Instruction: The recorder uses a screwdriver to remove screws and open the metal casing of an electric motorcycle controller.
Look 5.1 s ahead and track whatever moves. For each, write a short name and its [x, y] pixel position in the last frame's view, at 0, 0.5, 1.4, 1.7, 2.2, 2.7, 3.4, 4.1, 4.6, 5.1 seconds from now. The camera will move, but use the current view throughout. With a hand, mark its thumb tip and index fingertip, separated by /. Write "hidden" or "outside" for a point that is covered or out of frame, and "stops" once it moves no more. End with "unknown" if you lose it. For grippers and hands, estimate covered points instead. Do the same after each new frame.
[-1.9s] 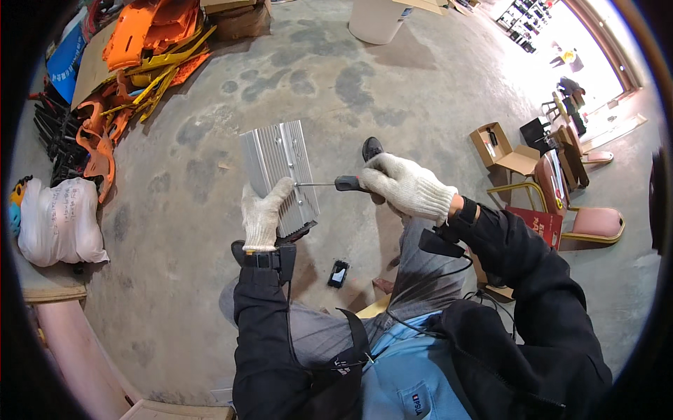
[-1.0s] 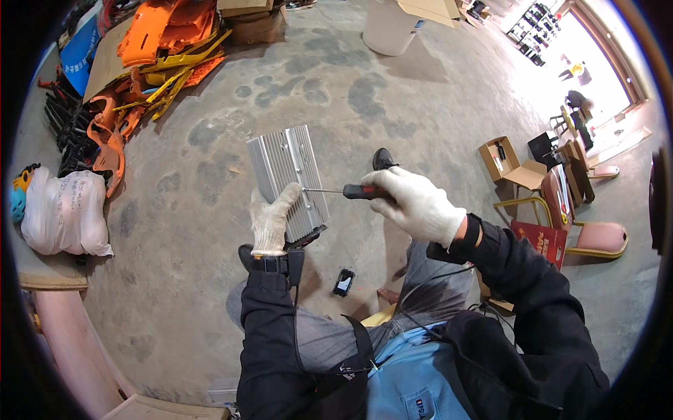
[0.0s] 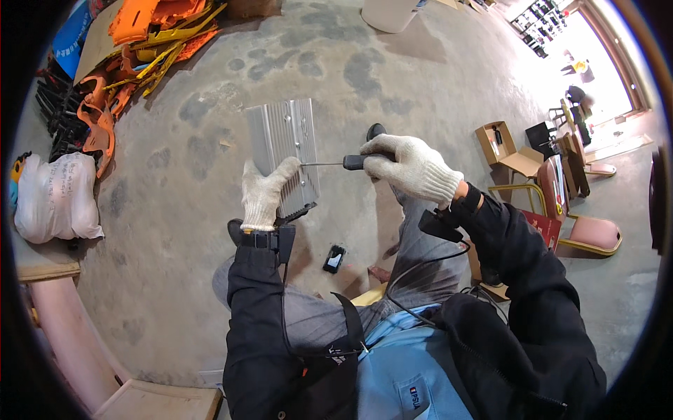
silver finned motor controller with colored wires: [284, 153] [246, 157] [251, 156] [269, 154] [274, 154] [276, 154] [281, 159] [304, 198] [315, 210] [318, 223]
screwdriver with black and red handle: [351, 163] [370, 127] [334, 171] [335, 166] [339, 167] [339, 167] [341, 170] [338, 190] [342, 206] [339, 217]
left hand: [297, 160]/[273, 155] [227, 153]/[245, 148] [225, 157]/[254, 147] [246, 153]/[272, 147] [254, 154]/[279, 147] [258, 154]/[285, 148] [261, 154]/[287, 150] [287, 186]/[298, 188] [305, 203]/[315, 209] [303, 215]/[315, 221]
right hand: [368, 168]/[366, 159] [368, 149]/[361, 142] [320, 188]/[329, 168] [318, 185]/[326, 164] [321, 188]/[330, 166] [323, 189]/[331, 168] [325, 192]/[330, 175] [327, 203]/[323, 197] [330, 214]/[327, 210] [327, 224]/[325, 223]

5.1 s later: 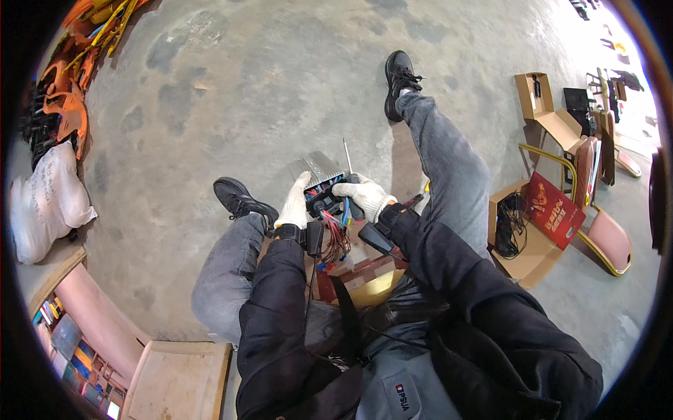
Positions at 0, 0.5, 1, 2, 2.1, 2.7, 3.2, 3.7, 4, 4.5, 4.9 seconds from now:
silver finned motor controller with colored wires: [324, 183] [322, 184] [305, 178] [311, 175] [307, 175] [309, 174] [311, 174] [307, 174] [316, 174] [330, 177] [308, 179]
screwdriver with black and red handle: [351, 177] [350, 178] [332, 171] [345, 167] [340, 167] [343, 168] [345, 167] [341, 167] [357, 158] [364, 145] [320, 147]
left hand: [305, 171]/[321, 175] [299, 173]/[313, 179] [287, 175]/[291, 181] [288, 173]/[283, 178] [286, 173]/[281, 176] [289, 172]/[283, 171] [289, 174]/[281, 174] [285, 175]/[279, 177] [287, 168]/[296, 175] [313, 193]/[315, 191] [338, 193]/[342, 193]
right hand: [335, 188]/[333, 183] [328, 188]/[329, 182] [318, 172]/[317, 174] [328, 176]/[336, 175] [327, 176]/[337, 174] [327, 177]/[336, 176] [327, 177]/[338, 175] [325, 178]/[337, 173] [339, 164]/[344, 165] [346, 151]/[352, 157] [316, 164]/[316, 154]

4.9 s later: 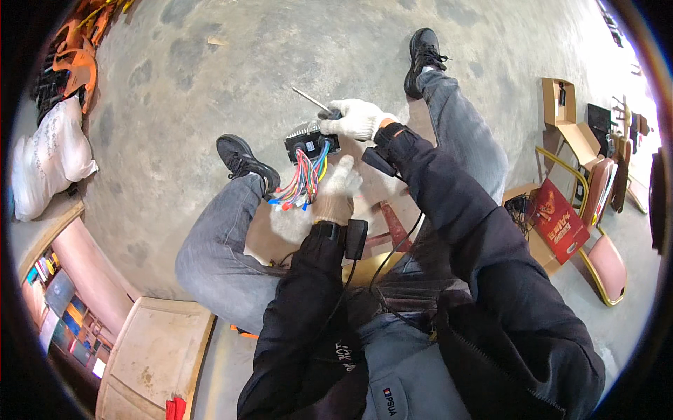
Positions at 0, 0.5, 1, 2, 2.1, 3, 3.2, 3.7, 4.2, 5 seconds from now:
silver finned motor controller with colored wires: [311, 141] [310, 124] [316, 125] [309, 124] [309, 125] [313, 128] [321, 126] stops
screwdriver with black and red handle: [330, 112] [344, 149] [355, 113] [371, 141] [372, 141] [376, 141] [376, 139] [395, 158] [377, 181] [372, 183]
left hand: [343, 162]/[347, 163] [325, 142]/[313, 134] [318, 137]/[296, 126] [340, 146]/[297, 139] [340, 146]/[298, 140] [345, 147]/[311, 148] [346, 146]/[314, 150] [329, 192]/[328, 190] [321, 192]/[324, 195] [326, 189]/[327, 192]
right hand: [323, 128]/[325, 119] [327, 152]/[328, 157] [344, 121]/[348, 119] [354, 129]/[360, 118] [355, 130]/[360, 119] [356, 129]/[364, 128] [361, 126]/[364, 123] [388, 147]/[393, 152] [372, 190]/[378, 179] [371, 192]/[378, 181]

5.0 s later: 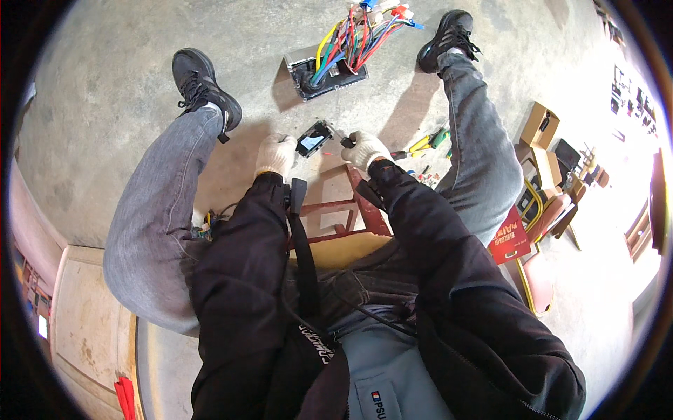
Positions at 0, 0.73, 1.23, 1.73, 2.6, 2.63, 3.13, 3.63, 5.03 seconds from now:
screwdriver with black and red handle: [347, 142] [335, 142] [335, 145] [347, 133] [362, 200] [366, 209] [342, 297] [399, 317] [478, 198]
left hand: [293, 138]/[292, 141] [277, 135]/[280, 139] [267, 158]/[267, 154] [247, 98]/[255, 96] [104, 87]/[191, 40] [89, 107]/[178, 47] [34, 162]/[55, 102] [42, 160]/[69, 79] [264, 123]/[275, 107]
right hand: [345, 153]/[353, 141] [340, 158]/[337, 138] [339, 161]/[339, 145] [336, 157]/[327, 134] [378, 246]/[360, 154] [380, 254]/[364, 162] [367, 323]/[333, 245] [399, 346]/[375, 277] [475, 240]/[478, 184]

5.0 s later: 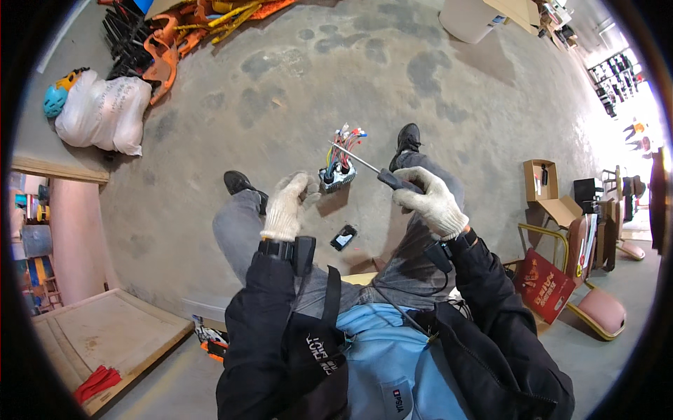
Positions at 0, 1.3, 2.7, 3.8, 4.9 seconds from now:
screwdriver with black and red handle: [387, 177] [337, 167] [332, 167] stops
left hand: [299, 175]/[305, 174] [343, 194]/[323, 176] [342, 189]/[332, 189] stops
right hand: [396, 197]/[393, 178] [344, 175]/[343, 161] [339, 172]/[337, 159] [337, 173]/[336, 161] [335, 173]/[331, 161]

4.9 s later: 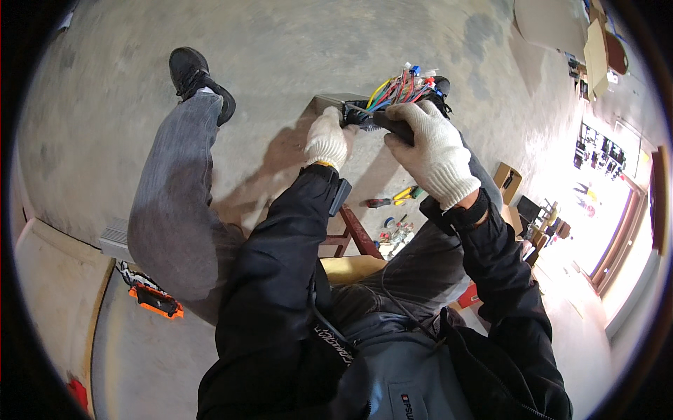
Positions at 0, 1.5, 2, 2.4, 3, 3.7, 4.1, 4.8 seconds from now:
screwdriver with black and red handle: [384, 120] [365, 110] [365, 111] [373, 110] [369, 107] [374, 109] stops
right hand: [393, 137]/[393, 114] [380, 128]/[376, 102] [375, 119]/[379, 83] [394, 119]/[396, 77] [382, 115]/[389, 72] [393, 118]/[394, 77] [398, 124]/[392, 95] [397, 115]/[398, 94]

